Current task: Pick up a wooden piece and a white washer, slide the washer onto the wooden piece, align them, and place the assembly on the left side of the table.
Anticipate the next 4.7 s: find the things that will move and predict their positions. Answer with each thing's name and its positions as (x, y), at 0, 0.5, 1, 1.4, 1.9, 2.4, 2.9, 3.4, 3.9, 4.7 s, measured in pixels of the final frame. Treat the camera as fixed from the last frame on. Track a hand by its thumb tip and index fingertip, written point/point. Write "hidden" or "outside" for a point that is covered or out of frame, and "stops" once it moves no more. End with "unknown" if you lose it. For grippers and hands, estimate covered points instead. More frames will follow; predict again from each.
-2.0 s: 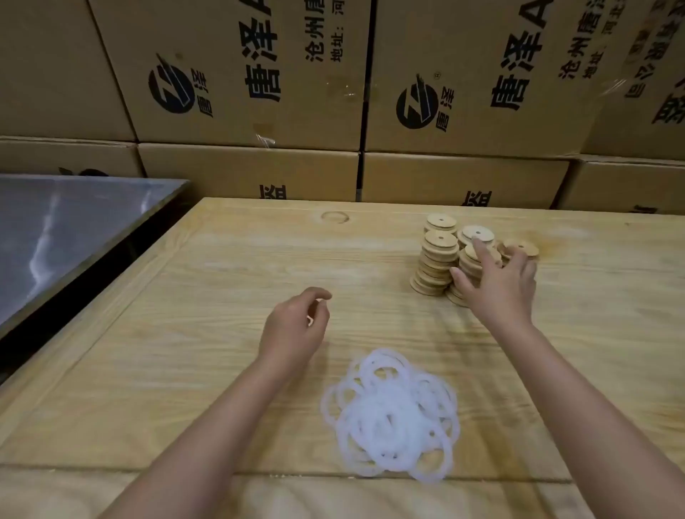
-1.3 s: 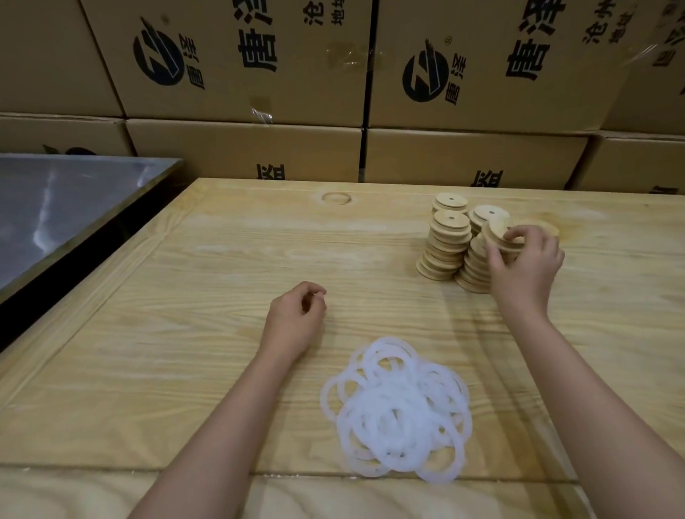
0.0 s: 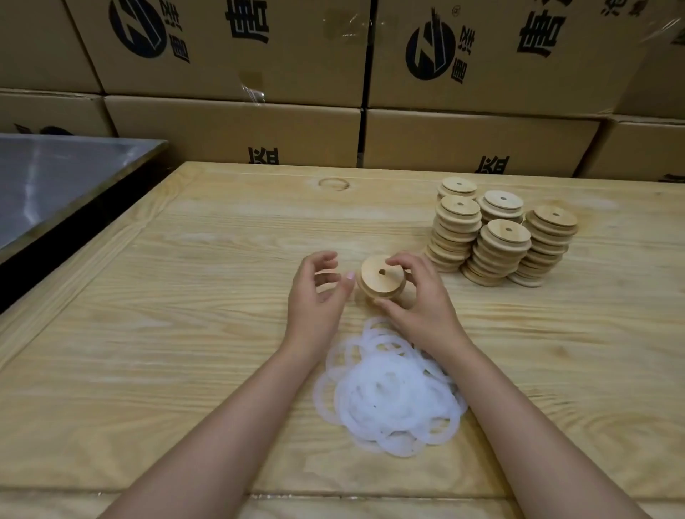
round wooden lid with hole: (382, 275) (352, 273) (353, 275) (361, 281) (362, 287) (361, 284) (354, 281) (345, 288) (343, 286) (342, 282)
white silicone washer: hidden (387, 333) (387, 313) (361, 281) (362, 286) (361, 283) (354, 280) (345, 286) (344, 282) (344, 278)
left hand: (352, 274)/(342, 257) (349, 285)/(348, 265) (352, 285)/(347, 257) (354, 280)/(360, 261) (361, 280)/(363, 267) (350, 277)/(356, 262) (340, 272)/(349, 265) (341, 263)/(355, 266) (335, 259)/(350, 266) (331, 257)/(347, 261)
right hand: (376, 301)/(384, 263) (373, 305)/(376, 294) (392, 293)/(396, 294) (364, 264)/(368, 265) (363, 265)/(365, 266) (373, 264)/(372, 260) (373, 263)/(375, 268) (359, 271)/(361, 274) (362, 273)/(363, 275) (365, 275)/(363, 282)

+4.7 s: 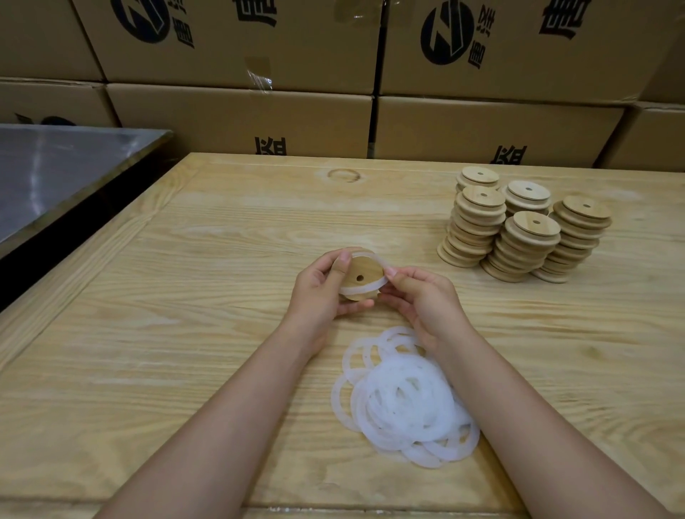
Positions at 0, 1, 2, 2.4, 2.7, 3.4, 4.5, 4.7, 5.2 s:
round wooden lid with hole: (360, 277) (347, 280) (352, 271) (348, 273) (347, 270) (344, 269) (361, 266) (359, 267) (354, 261)
white silicone washer: (362, 273) (348, 277) (352, 270) (349, 273) (349, 269) (347, 270) (362, 266) (361, 267) (356, 263)
left hand: (348, 251)/(364, 256) (358, 257)/(355, 253) (347, 246)/(353, 247) (340, 248)/(353, 255) (337, 248)/(347, 247) (326, 249)/(341, 249) (348, 265)/(346, 244) (344, 264)/(343, 246) (339, 261)/(339, 247)
right hand: (383, 271)/(381, 277) (366, 280)/(368, 287) (366, 282)/(369, 291) (371, 288)/(373, 291) (370, 279)/(371, 288) (365, 279)/(366, 288) (388, 267)/(384, 272) (386, 272)/(376, 281) (387, 269)/(383, 266)

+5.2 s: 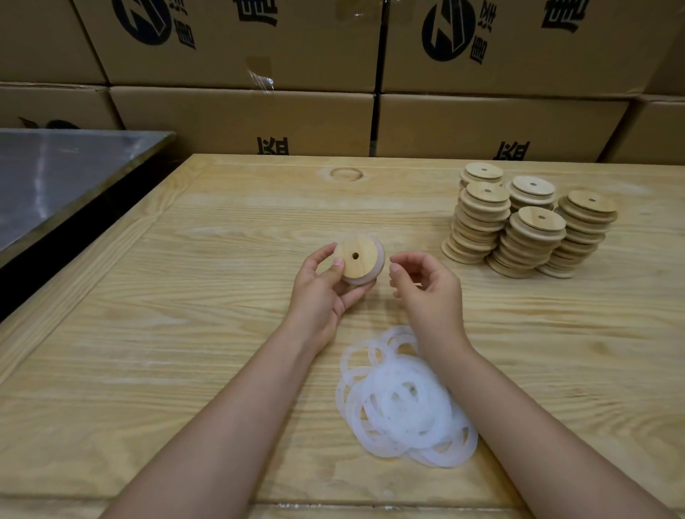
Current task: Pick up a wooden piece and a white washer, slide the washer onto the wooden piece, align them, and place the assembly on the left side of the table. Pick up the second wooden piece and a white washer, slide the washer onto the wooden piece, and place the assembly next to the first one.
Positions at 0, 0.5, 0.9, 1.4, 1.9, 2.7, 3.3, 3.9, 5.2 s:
round wooden lid with hole: (359, 259) (364, 260) (364, 261) (353, 271) (357, 273) (364, 273) (375, 270) (352, 278) (233, 234)
white silicone washer: (361, 261) (366, 262) (365, 263) (353, 270) (358, 273) (365, 273) (375, 270) (353, 280) (233, 237)
left hand: (344, 259)/(343, 245) (356, 271)/(370, 254) (354, 255)/(371, 254) (368, 256)/(345, 254) (361, 256)/(349, 258) (350, 261)/(362, 262) (366, 274)/(356, 245) (371, 297)/(334, 250) (361, 284)/(358, 272)
right hand: (392, 266)/(388, 263) (388, 268)/(387, 254) (380, 269)/(379, 251) (373, 276)/(378, 275) (388, 271)/(388, 279) (400, 264)/(394, 266) (398, 267)/(390, 259) (373, 284)/(355, 272) (383, 282)/(376, 276)

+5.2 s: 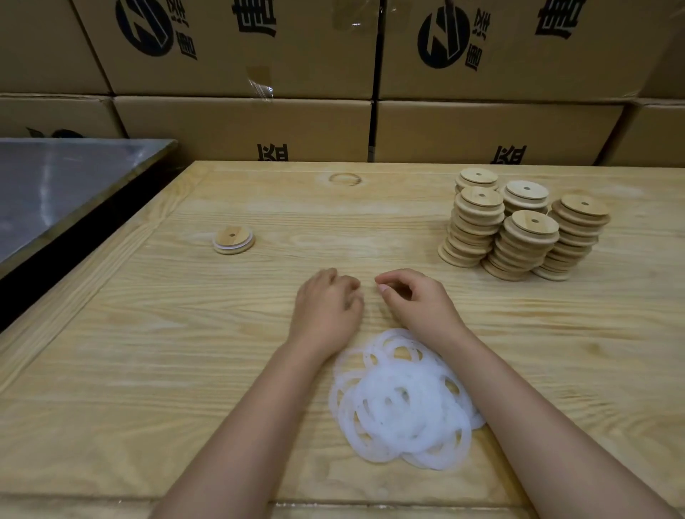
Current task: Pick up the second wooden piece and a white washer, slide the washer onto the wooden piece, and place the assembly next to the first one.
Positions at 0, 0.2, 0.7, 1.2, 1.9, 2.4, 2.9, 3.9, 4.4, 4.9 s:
round wooden lid with hole: (533, 225) (533, 225) (532, 225) (505, 212) (359, 276) (361, 280) (362, 277) (386, 288) (385, 286) (378, 281)
white silicone washer: hidden hidden (465, 354) (465, 354) (465, 354) (468, 354) (417, 308) (388, 288) (386, 284) (379, 279)
left hand: (358, 288)/(356, 276) (352, 286)/(349, 275) (352, 284)/(349, 276) (358, 270)/(349, 250) (356, 281)/(356, 265) (358, 285)/(359, 268) (362, 278)/(357, 264) (372, 270)/(385, 273) (373, 272)/(381, 267) (366, 266)/(373, 267)
right hand: (380, 285)/(372, 280) (403, 271)/(400, 263) (509, 247)/(530, 222) (488, 237)/(505, 214) (409, 277)/(407, 266) (441, 344)/(434, 335) (422, 286)/(421, 289) (388, 265)/(393, 264) (397, 266)/(399, 266) (400, 267)/(402, 271)

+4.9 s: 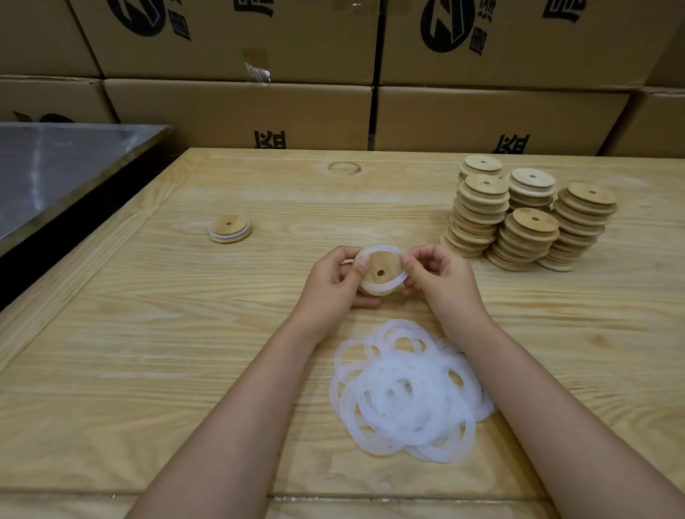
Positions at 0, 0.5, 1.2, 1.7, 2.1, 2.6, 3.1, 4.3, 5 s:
round wooden lid with hole: (380, 271) (373, 266) (367, 259) (362, 259) (371, 256) (353, 259) (360, 255) stops
white silicone washer: (381, 269) (375, 260) (369, 255) (365, 253) (371, 252) (354, 256) (360, 253) stops
left hand: (367, 255)/(374, 256) (357, 248)/(365, 251) (349, 244)/(360, 249) (341, 244)/(358, 252) (352, 249)/(356, 251) (347, 245)/(360, 253) (353, 246)/(362, 246) (357, 244)/(361, 246) (351, 247)/(354, 250)
right hand: (402, 256)/(404, 261) (396, 263)/(398, 277) (387, 270)/(388, 276) (384, 271)/(386, 278) (386, 268)/(385, 277) (376, 273)/(375, 283) (374, 271)/(371, 281) (372, 275)/(371, 284) (378, 273)/(374, 282)

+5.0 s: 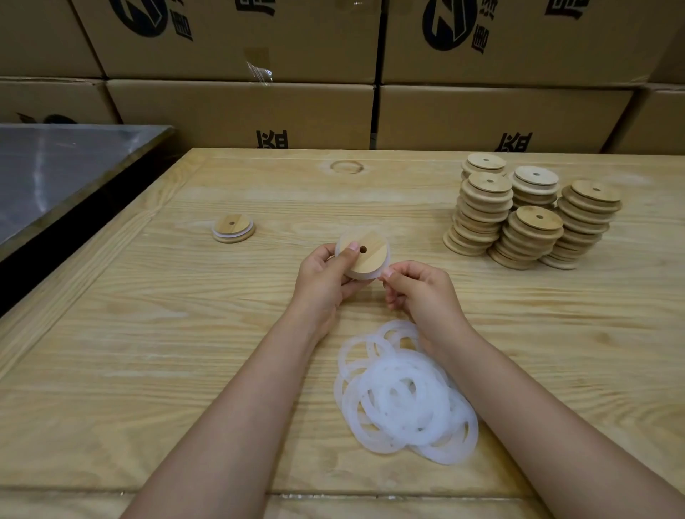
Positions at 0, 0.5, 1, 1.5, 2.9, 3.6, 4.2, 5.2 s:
round wooden lid with hole: (363, 254) (364, 255) (366, 261) (372, 266) (379, 264) (376, 263) (387, 258) (217, 220)
white silicone washer: (364, 256) (365, 258) (366, 261) (372, 265) (379, 265) (376, 258) (387, 254) (217, 224)
left hand: (355, 245)/(358, 249) (353, 250)/(363, 237) (352, 250)/(380, 260) (358, 248)/(389, 272) (373, 261)/(378, 230) (361, 267)/(366, 246) (378, 266)/(362, 243) (205, 215)/(195, 216)
right hand: (382, 272)/(378, 280) (385, 267)/(381, 275) (383, 264)/(385, 252) (396, 261)/(390, 257) (406, 263)/(396, 252) (400, 264)/(400, 266) (396, 268)/(400, 246) (402, 256)/(394, 254)

